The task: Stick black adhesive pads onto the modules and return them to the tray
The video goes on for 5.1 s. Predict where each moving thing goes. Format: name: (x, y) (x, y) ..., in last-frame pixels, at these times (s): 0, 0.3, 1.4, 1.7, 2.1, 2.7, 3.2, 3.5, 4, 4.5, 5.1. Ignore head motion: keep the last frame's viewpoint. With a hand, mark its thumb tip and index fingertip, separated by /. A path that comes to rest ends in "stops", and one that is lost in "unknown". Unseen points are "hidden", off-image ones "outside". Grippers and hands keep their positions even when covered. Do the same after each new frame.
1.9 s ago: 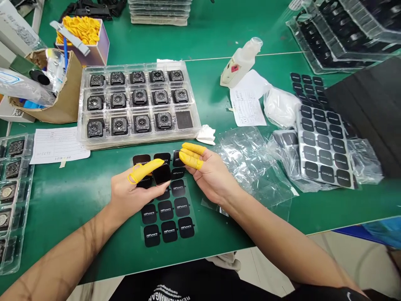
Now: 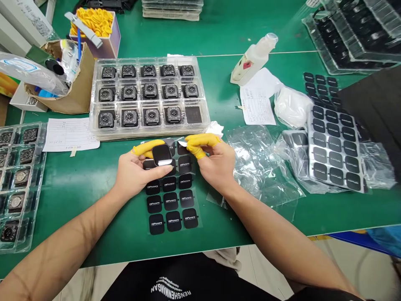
black square watch module: (162, 155) (163, 154) (172, 166) (172, 166) (172, 166) (173, 167) (192, 115) stops
black square watch module: (174, 115) (174, 115) (174, 115) (174, 115) (174, 115) (174, 115) (174, 115) (170, 115) (164, 162) (169, 163) (166, 164)
black adhesive pad with logo: (183, 146) (232, 153) (171, 165) (171, 165) (171, 165) (173, 167) (192, 114) stops
left hand: (173, 169)/(163, 144) (171, 167)/(163, 144) (174, 174)/(173, 155) (175, 173)/(173, 155) (175, 174)/(173, 155) (176, 176)/(173, 158) (174, 174)/(171, 153) (173, 172)/(172, 154) (176, 177)/(169, 151) (175, 176)/(169, 152) (174, 175)/(167, 155)
right hand: (187, 143)/(188, 145) (214, 149)/(220, 151) (172, 158)/(177, 157) (171, 159)/(178, 158) (171, 161)/(178, 157) (169, 155)/(172, 150) (193, 102)/(196, 105) (168, 118)/(173, 109) (161, 168)/(169, 154) (166, 159)/(167, 160) (213, 135)/(213, 131)

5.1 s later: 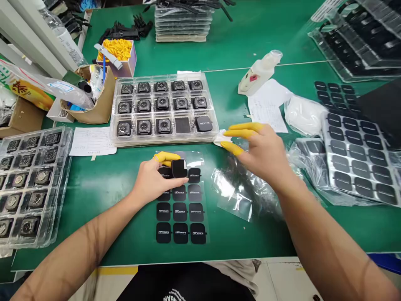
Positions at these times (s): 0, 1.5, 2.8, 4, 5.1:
black square watch module: (179, 169) (183, 174) (178, 170) (182, 171) (183, 126)
black adhesive pad with logo: (181, 155) (181, 155) (187, 158) (180, 169) (183, 125)
small white wiping cloth: (222, 138) (218, 154) stops
left hand: (186, 180)/(179, 161) (189, 183)/(182, 168) (188, 179)/(175, 160) (187, 179)/(180, 162) (174, 169)/(183, 162)
right hand: (223, 142)/(224, 139) (186, 161)/(192, 152) (187, 157)/(189, 151) (181, 164)/(186, 165) (179, 117)/(185, 116)

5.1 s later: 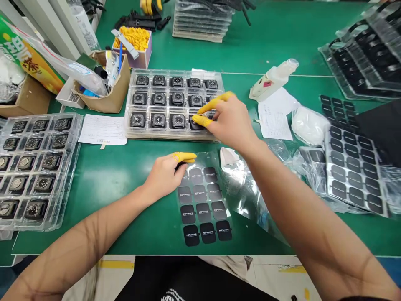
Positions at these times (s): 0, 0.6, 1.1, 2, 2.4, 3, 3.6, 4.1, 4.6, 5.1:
black square watch module: (178, 121) (184, 138) (186, 160) (189, 166) (181, 170) (192, 166) (197, 174) (198, 173) (199, 178) (193, 169)
black adhesive pad with logo: hidden hidden hidden hidden hidden hidden (196, 154) (197, 154) (200, 156) (215, 164)
clear sheet of black pads: (200, 196) (200, 196) (200, 196) (200, 196) (200, 196) (200, 196) (202, 191) (205, 195) (202, 194) (195, 188)
small white wiping cloth: (228, 156) (228, 156) (228, 156) (193, 157) (189, 172) (229, 149) stops
left hand: (185, 164)/(195, 158) (195, 170)/(191, 151) (195, 171)/(189, 151) (198, 175)/(192, 158) (196, 175)/(191, 158) (201, 176)/(196, 157) (205, 188)/(204, 162) (211, 193)/(206, 164) (209, 195)/(203, 167) (202, 184)/(196, 161)
right hand: (196, 113)/(201, 112) (178, 140)/(189, 136) (188, 157)/(189, 159) (196, 161)/(191, 163) (192, 161)/(191, 162) (210, 157)/(200, 154) (207, 160)/(201, 160) (206, 156)/(201, 158) (211, 155)/(205, 157) (215, 155)/(215, 164)

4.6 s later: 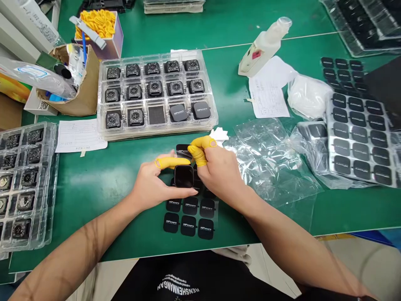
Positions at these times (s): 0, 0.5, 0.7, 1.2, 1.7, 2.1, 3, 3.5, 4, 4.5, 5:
black square watch module: (184, 176) (178, 167) (178, 167) (179, 168) (179, 168) (177, 168) (154, 119) (155, 117) stops
black square watch module: (135, 117) (135, 117) (135, 117) (135, 117) (135, 117) (135, 117) (135, 117) (132, 121) (166, 162) (174, 160) (175, 161)
black adhesive pad with logo: (184, 151) (195, 161) (180, 167) (179, 167) (179, 168) (178, 165) (154, 118) (155, 116) stops
clear sheet of black pads: (191, 191) (183, 185) stops
left hand: (195, 193)/(187, 164) (189, 181)/(180, 157) (186, 179)/(180, 156) (186, 179)/(181, 157) (186, 180)/(180, 157) (187, 179)/(181, 158) (167, 162)/(176, 154) (168, 163)/(175, 153) (180, 172)/(170, 144) (181, 171)/(170, 147) (180, 172)/(175, 151)
right hand: (195, 150)/(190, 151) (193, 152)/(198, 159) (179, 165)/(186, 169) (176, 166)/(183, 167) (176, 165)/(184, 168) (172, 161)/(184, 145) (155, 107)/(161, 106) (127, 127)/(134, 116) (166, 160)/(167, 157) (171, 157)/(172, 149) (193, 153)/(196, 157)

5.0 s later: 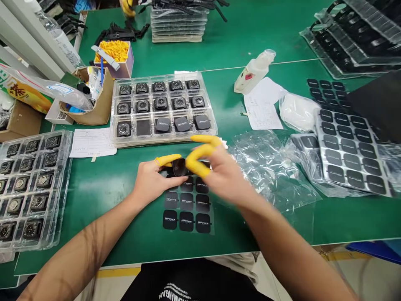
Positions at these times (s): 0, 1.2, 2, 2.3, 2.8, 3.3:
black square watch module: (179, 167) (176, 163) (173, 159) (182, 169) stops
black adhesive pad with logo: (201, 167) (201, 167) (230, 156) (187, 168) (183, 170) (183, 169)
black adhesive pad with logo: (188, 166) (188, 166) (187, 157) hidden hidden hidden
clear sheet of black pads: (187, 191) (187, 191) (197, 180) (190, 191) stops
small white wiping cloth: (222, 144) (197, 147) (191, 148) stops
left hand: (185, 177)/(180, 158) (182, 171)/(173, 154) (182, 167)/(170, 150) (183, 176)/(180, 158) (186, 179)/(179, 163) (188, 179)/(179, 161)
right hand: (197, 158)/(200, 163) (202, 157)/(201, 145) (229, 152)/(234, 154) (187, 162)/(193, 157) (180, 163)/(187, 161) (180, 161)/(187, 161)

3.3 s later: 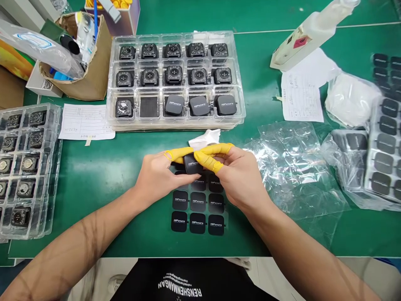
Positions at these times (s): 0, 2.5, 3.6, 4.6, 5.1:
black square watch module: (192, 164) hidden (147, 105) stops
black square watch module: (124, 107) (116, 112) (187, 158) (186, 164) (184, 162)
black adhesive pad with logo: (193, 163) hidden (147, 105) stops
small white wiping cloth: (205, 139) (205, 139) (205, 139) (186, 160) (185, 156)
left hand: (198, 175)/(188, 153) (187, 165)/(189, 157) (195, 171)/(189, 146) stops
right hand: (194, 155)/(200, 154) (105, 121)/(117, 111) (242, 148)/(245, 150) (195, 154)/(192, 156) (197, 147)/(197, 149)

